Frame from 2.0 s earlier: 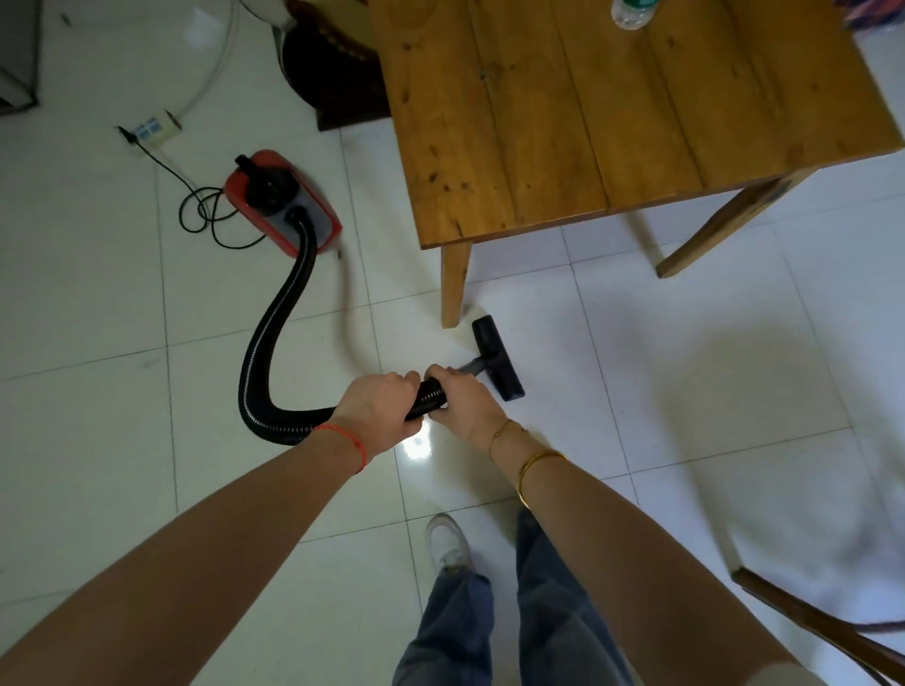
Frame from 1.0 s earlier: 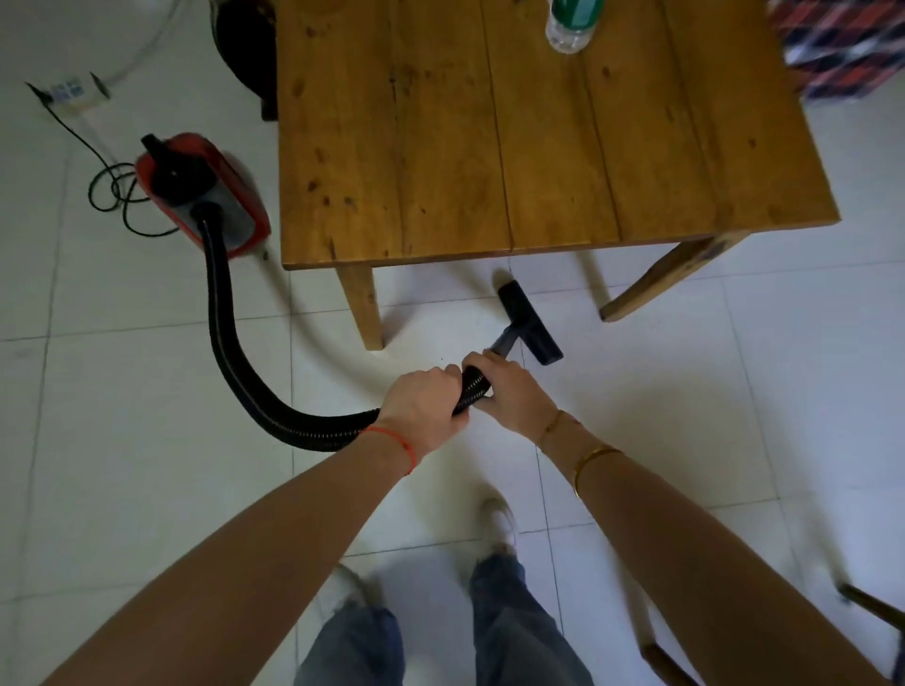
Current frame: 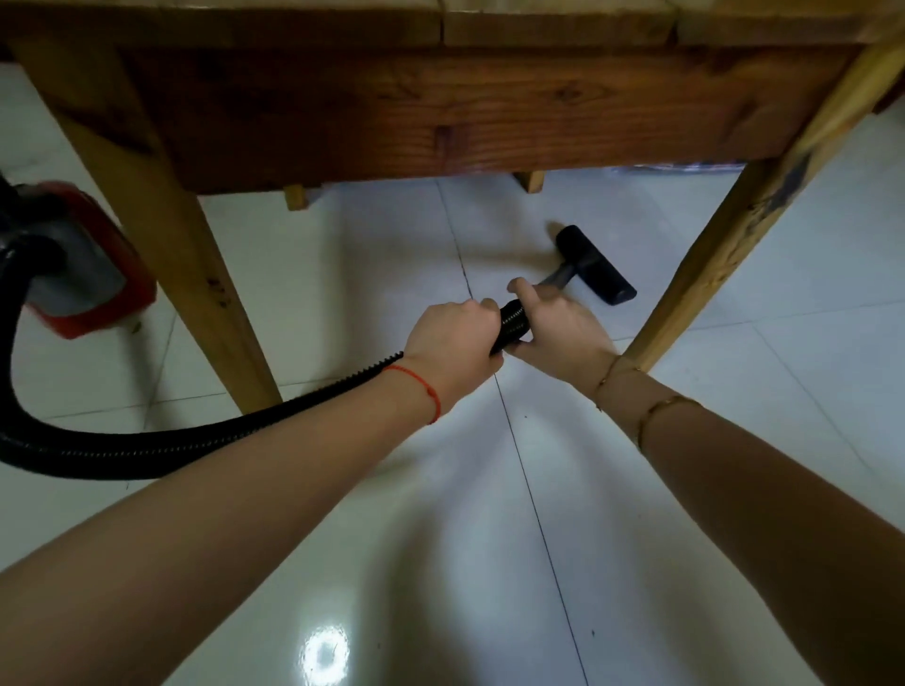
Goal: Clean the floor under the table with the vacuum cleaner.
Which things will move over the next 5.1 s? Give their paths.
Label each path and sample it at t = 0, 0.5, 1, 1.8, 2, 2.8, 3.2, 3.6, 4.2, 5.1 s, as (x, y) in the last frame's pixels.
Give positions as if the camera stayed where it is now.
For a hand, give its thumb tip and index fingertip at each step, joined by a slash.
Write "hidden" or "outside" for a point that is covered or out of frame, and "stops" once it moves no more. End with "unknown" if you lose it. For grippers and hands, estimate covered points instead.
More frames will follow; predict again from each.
black vacuum hose with floor nozzle: (512, 321) (399, 370) (410, 334) (467, 293) (416, 319) (347, 320) (391, 265) (427, 259) (386, 331) (505, 311)
left hand: (495, 332)/(483, 315) (384, 385)/(369, 373) (395, 346)/(380, 331) (451, 305)/(442, 290) (401, 333)/(391, 318) (343, 338)/(326, 329) (380, 281)/(368, 267) (412, 273)/(403, 258) (372, 344)/(362, 327) (489, 320)/(485, 299)
right hand: (508, 337)/(514, 292) (400, 374)/(412, 349) (411, 339)/(421, 316) (461, 304)/(463, 284) (414, 328)/(416, 305) (350, 324)/(345, 310) (389, 271)/(386, 263) (423, 263)/(423, 258) (391, 336)/(407, 316) (503, 316)/(508, 292)

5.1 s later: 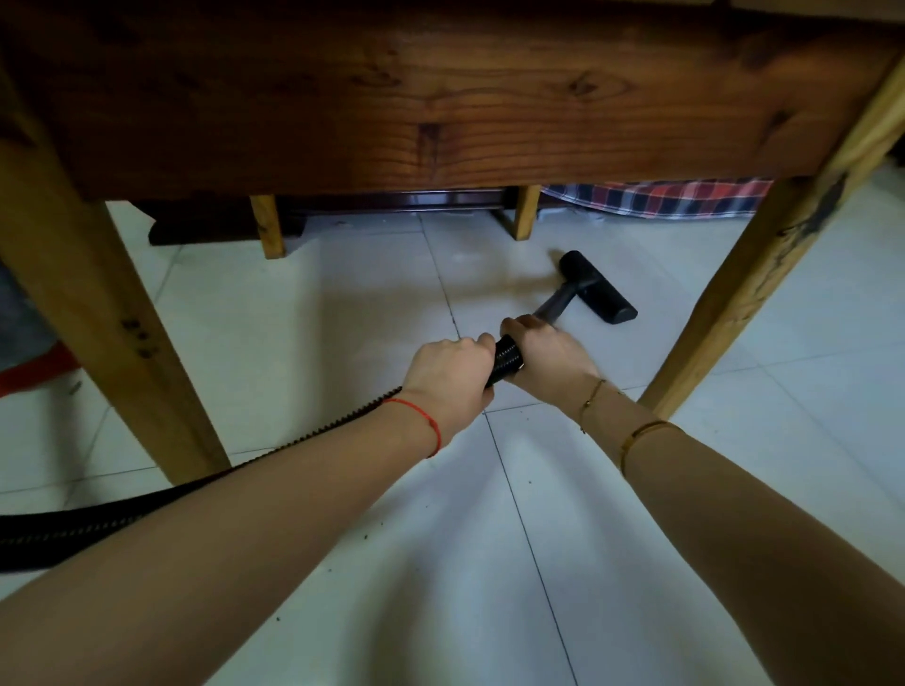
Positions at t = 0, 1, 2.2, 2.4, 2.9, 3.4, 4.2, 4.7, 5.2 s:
black vacuum hose with floor nozzle: (505, 358) (286, 422) (457, 387) (393, 396) (285, 421) (384, 340) (385, 348) (301, 407) (334, 340)
left hand: (487, 369)/(481, 345) (251, 441)/(246, 416) (433, 401)/(428, 380) (367, 415)/(359, 393) (258, 446)/(245, 429) (362, 358)/(355, 340) (370, 368)/(359, 351) (286, 433)/(265, 416) (314, 359)/(303, 344)
right hand: (502, 364)/(507, 337) (309, 419)/(324, 408) (457, 387)/(466, 374) (394, 398)/(403, 382) (299, 426)/(300, 403) (383, 349)/(381, 329) (378, 363)/(373, 341) (306, 414)/(295, 391) (327, 341)/(330, 332)

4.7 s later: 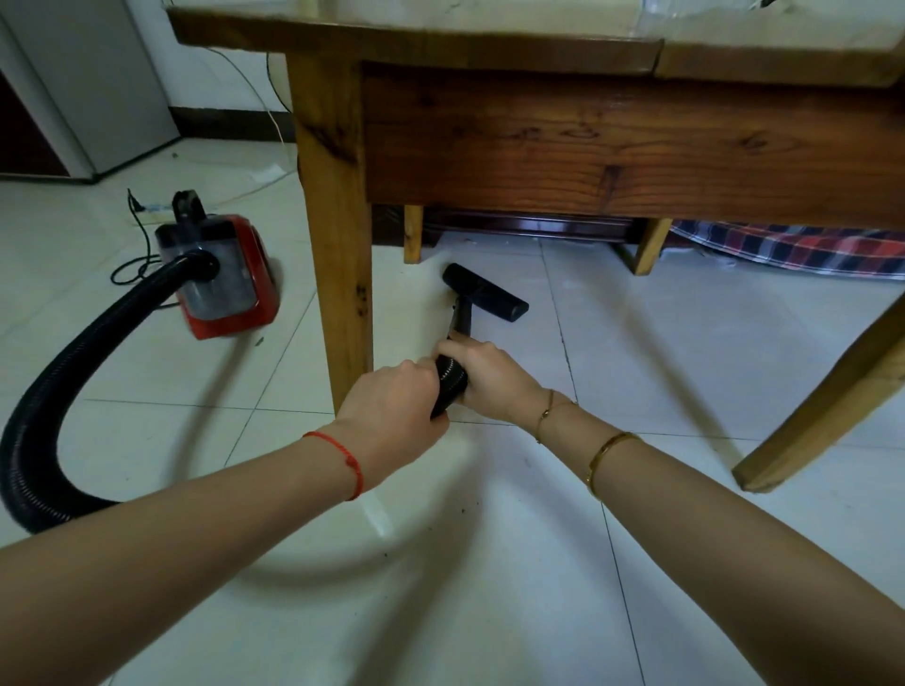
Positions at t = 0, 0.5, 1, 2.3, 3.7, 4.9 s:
black vacuum hose with floor nozzle: (450, 379) (473, 334) (539, 312) (523, 368) (464, 376) (554, 398)
left hand: (442, 394)/(429, 378) (460, 346)/(452, 332) (526, 320)/(520, 303) (503, 371)/(502, 350) (447, 382)/(446, 361) (534, 403)/(530, 386)
right hand: (447, 388)/(441, 368) (465, 336)/(468, 328) (532, 318)/(531, 305) (524, 370)/(542, 354) (474, 378)/(493, 361) (553, 406)/(563, 386)

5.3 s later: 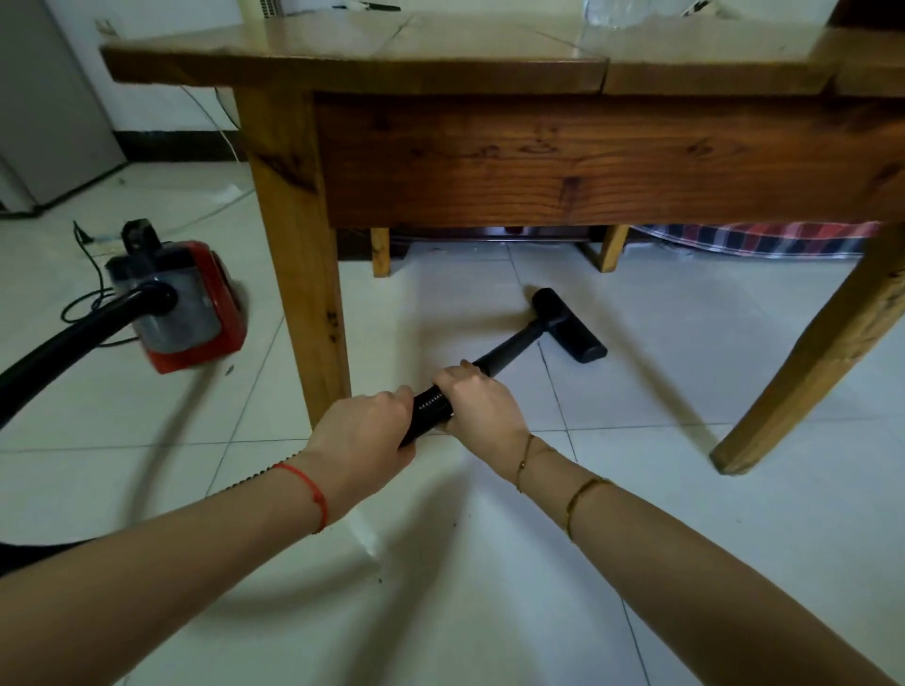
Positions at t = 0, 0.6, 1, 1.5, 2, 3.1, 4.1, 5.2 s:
black vacuum hose with floor nozzle: (430, 409) (494, 361) (527, 332) (454, 375) (407, 411) (497, 319) (473, 381) (477, 392)
left hand: (414, 420)/(407, 408) (477, 373)/(471, 356) (510, 343)/(504, 327) (441, 390)/(434, 376) (395, 429)/(383, 412) (481, 330)/(475, 314) (452, 389)/(448, 370) (461, 401)/(457, 380)
right hand: (430, 419)/(443, 394) (491, 370)/(491, 349) (523, 342)/(520, 329) (454, 387)/(448, 367) (406, 423)/(403, 396) (494, 323)/(489, 314) (485, 383)/(491, 368) (484, 400)/(501, 382)

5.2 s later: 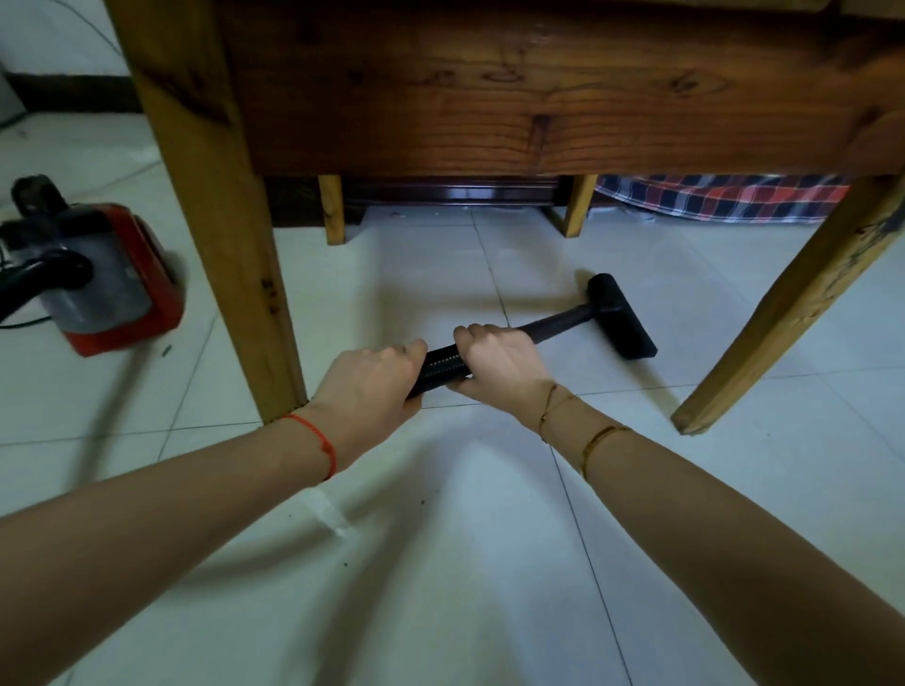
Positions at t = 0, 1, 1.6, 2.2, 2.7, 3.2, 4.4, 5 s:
black vacuum hose with floor nozzle: (443, 365) (554, 370) (464, 377) (287, 421) (400, 387) (450, 318) (451, 391) (520, 382)
left hand: (425, 375)/(420, 352) (529, 375)/(530, 353) (441, 388)/(438, 367) (260, 456)/(240, 431) (384, 414)/(374, 398) (437, 332)/(429, 314) (430, 403)/(427, 383) (493, 390)/(493, 367)
right hand: (450, 373)/(468, 352) (553, 377)/(567, 359) (468, 381)/(472, 357) (297, 433)/(290, 404) (400, 401)/(374, 361) (450, 322)/(441, 301) (461, 412)/(481, 385) (525, 400)/(543, 379)

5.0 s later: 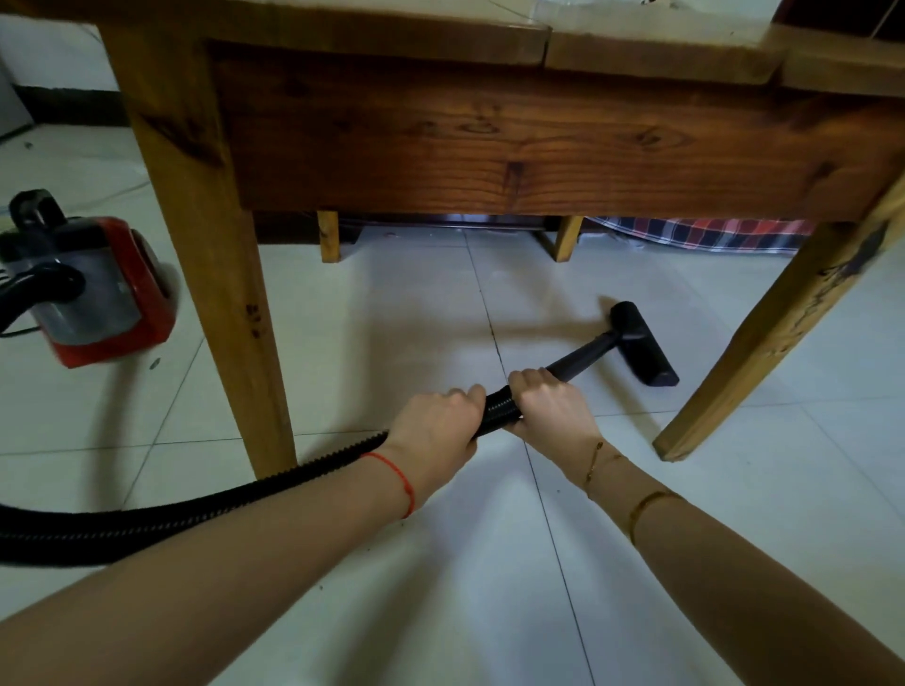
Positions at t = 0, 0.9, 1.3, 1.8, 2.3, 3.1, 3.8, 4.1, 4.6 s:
black vacuum hose with floor nozzle: (499, 407) (337, 423) (180, 473) (296, 400) (664, 350) hidden (56, 359) (536, 333) (117, 313)
left hand: (470, 415)/(472, 393) (305, 437)/(286, 408) outside/(10, 428) (60, 305)/(172, 261) (627, 254)/(604, 234) unknown
right hand: (504, 424)/(523, 404) (364, 437)/(343, 400) (256, 514)/(240, 444) (289, 504)/(356, 419) (624, 463)/(625, 402) unknown

